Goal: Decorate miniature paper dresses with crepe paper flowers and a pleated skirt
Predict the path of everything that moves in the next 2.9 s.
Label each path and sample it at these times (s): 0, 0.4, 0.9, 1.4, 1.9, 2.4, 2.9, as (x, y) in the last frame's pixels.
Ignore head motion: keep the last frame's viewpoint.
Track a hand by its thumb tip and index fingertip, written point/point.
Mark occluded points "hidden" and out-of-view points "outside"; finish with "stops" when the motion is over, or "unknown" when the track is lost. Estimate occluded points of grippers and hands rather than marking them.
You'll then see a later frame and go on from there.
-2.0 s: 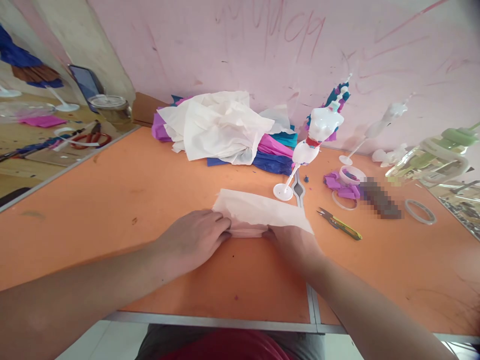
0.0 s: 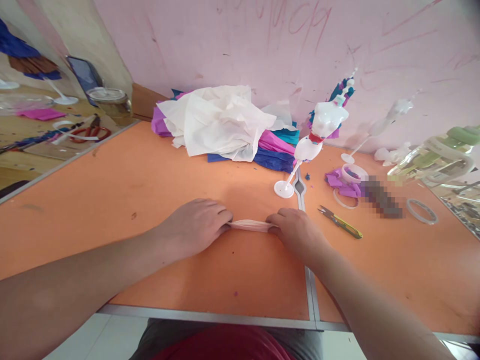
pale peach crepe paper sheet: (251, 225) (249, 211) (255, 228) (258, 226) (248, 199) (263, 168) (226, 167)
left hand: (228, 222)/(224, 227) (227, 202)/(226, 204) (220, 202)/(223, 201) (236, 221)/(237, 222) (213, 178)/(230, 183) (265, 189)/(283, 192) (243, 179)/(254, 178)
right hand: (275, 226)/(272, 226) (276, 223)/(276, 230) (301, 201)/(289, 205) (274, 238)/(270, 237) (291, 226)/(301, 239) (273, 225)/(279, 244) (282, 215)/(277, 213)

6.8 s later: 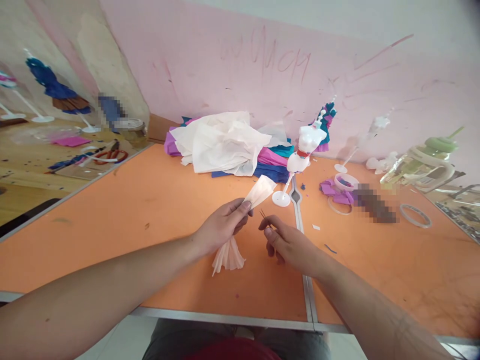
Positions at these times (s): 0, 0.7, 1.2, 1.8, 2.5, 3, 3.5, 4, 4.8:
pale peach crepe paper sheet: (231, 248) (234, 256) (237, 253) (237, 257) (239, 259) (234, 263) (226, 265) (224, 266) (229, 221)
yellow thread snips: (269, 225) (266, 224) (266, 220) (266, 223) (267, 226) (265, 223) (261, 224) (262, 225) (320, 205)
left hand: (250, 201)/(250, 218) (256, 211)/(258, 225) (253, 207)/(253, 222) (257, 211)/(254, 228) (262, 218)/(262, 234) (260, 216)/(256, 234) (263, 220)/(260, 236) (261, 220)/(257, 237) (253, 222)/(242, 230)
right hand: (267, 226)/(261, 234) (265, 221)/(268, 237) (268, 219)/(269, 237) (266, 222)/(267, 238) (266, 226)/(263, 238) (265, 223)/(261, 233) (261, 225)/(261, 239) (263, 225)/(264, 242) (314, 201)/(312, 213)

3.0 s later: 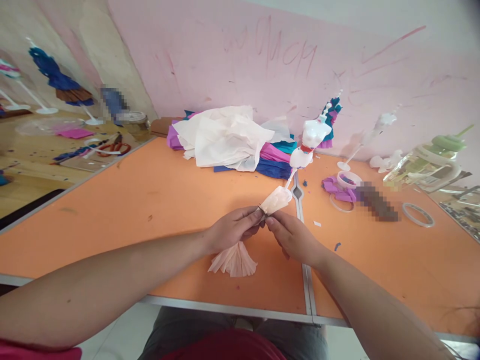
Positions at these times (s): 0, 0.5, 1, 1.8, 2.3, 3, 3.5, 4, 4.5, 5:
pale peach crepe paper sheet: (235, 255) (227, 258) (226, 258) (231, 215) (231, 212) (233, 219) (257, 247) (261, 215) (253, 205) (256, 205)
yellow thread snips: (267, 217) (264, 218) (265, 219) (322, 202) stops
small pale peach crepe paper piece: hidden hidden hidden (325, 194) (321, 192) (316, 189) stops
left hand: (263, 210)/(258, 228) (265, 214)/(261, 230) (263, 214)/(258, 231) (254, 216)/(243, 224) (256, 214)/(250, 223) (268, 226)/(270, 198) (269, 227)/(265, 227) (247, 192)/(241, 193) (208, 178)/(205, 183) (235, 210)/(242, 195)
right hand: (267, 217)/(263, 227) (263, 219)/(262, 233) (265, 219)/(265, 236) (317, 197)/(314, 209) unknown

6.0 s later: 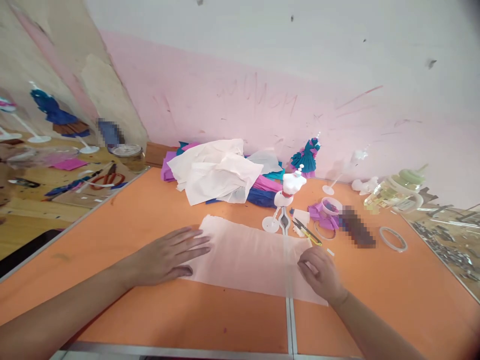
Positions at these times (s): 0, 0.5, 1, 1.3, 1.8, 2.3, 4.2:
pale peach crepe paper sheet: (247, 259) (248, 259) (253, 256) (256, 256) (256, 258) (252, 258) (252, 249)
left hand: (190, 266)/(209, 247) (181, 252)/(196, 246) (187, 252)/(200, 245) (190, 244)/(197, 243) (191, 244)/(196, 242) (186, 248)/(194, 247) (194, 245)/(192, 239)
right hand: (302, 265)/(298, 262) (328, 275)/(310, 267) (326, 263)/(318, 264) (327, 273)/(315, 266) unknown

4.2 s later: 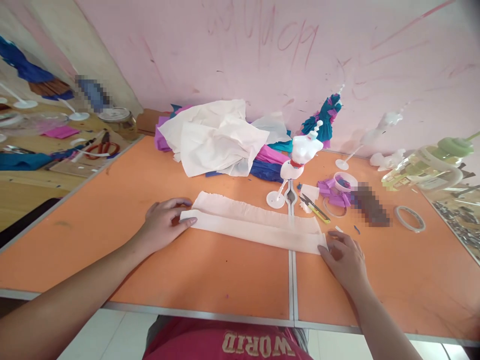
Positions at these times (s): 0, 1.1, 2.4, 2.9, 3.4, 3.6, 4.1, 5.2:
left hand: (194, 218)/(193, 212) (213, 232)/(205, 230) (219, 233)/(220, 204) (237, 247)/(243, 215) stops
right hand: (321, 247)/(326, 252) (321, 247)/(327, 250) (224, 277)/(222, 239) (232, 286)/(231, 242) (248, 276)/(247, 234) (260, 270)/(261, 233) (280, 260)/(280, 227) (234, 268)/(233, 227)

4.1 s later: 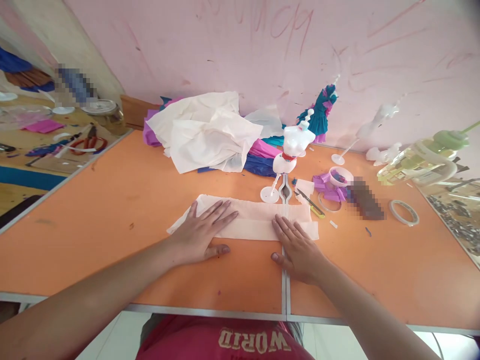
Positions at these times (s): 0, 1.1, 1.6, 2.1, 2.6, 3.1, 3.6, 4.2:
pale peach crepe paper sheet: (249, 219) (252, 216) (244, 215) (244, 215) (237, 224) (240, 206) (242, 211) (302, 226)
right hand: (272, 256)/(273, 223) (224, 265)/(223, 223) unknown

